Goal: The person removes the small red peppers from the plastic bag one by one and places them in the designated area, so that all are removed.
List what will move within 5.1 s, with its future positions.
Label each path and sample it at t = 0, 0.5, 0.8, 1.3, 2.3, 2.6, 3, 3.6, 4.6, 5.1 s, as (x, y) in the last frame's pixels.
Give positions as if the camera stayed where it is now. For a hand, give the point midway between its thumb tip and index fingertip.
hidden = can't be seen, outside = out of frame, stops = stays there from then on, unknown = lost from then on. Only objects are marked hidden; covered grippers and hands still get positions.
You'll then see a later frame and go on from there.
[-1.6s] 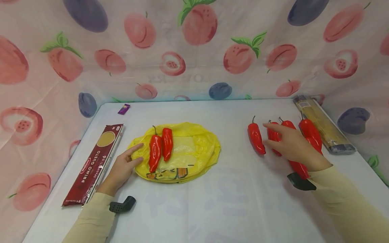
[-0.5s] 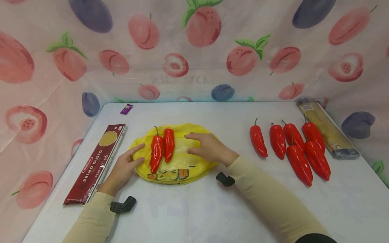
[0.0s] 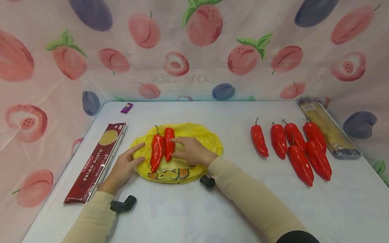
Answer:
red pepper without a stem: (169, 143) (169, 143) (170, 143) (171, 146) (183, 146) (186, 144) (194, 135) (232, 133) (274, 151) (279, 158)
right hand: (172, 147) (167, 143) (166, 144) (168, 146) (182, 150) (182, 148) (191, 140) (229, 139) (270, 157) (274, 163)

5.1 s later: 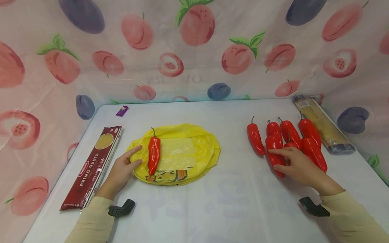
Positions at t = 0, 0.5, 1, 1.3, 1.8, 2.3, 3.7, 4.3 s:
red pepper without a stem: (275, 155) (274, 159) (274, 161) (273, 160) (273, 161) (272, 161) (269, 163) (269, 163)
right hand: (271, 161) (271, 164) (270, 164) (270, 164) (272, 162) (272, 161) (245, 145) (195, 147)

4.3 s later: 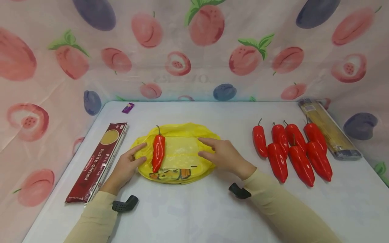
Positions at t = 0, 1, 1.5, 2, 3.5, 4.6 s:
right hand: (200, 146) (160, 151) (155, 153) (156, 155) (160, 157) (159, 158)

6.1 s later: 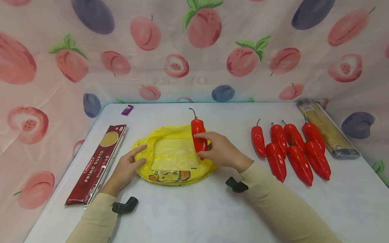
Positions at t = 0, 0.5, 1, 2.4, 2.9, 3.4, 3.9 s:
red pepper with a thin stem: (199, 138) (220, 142) (235, 149) (245, 159) (250, 160) stops
right hand: (197, 146) (218, 150) (232, 156) (241, 166) (247, 168) (249, 168) (253, 165)

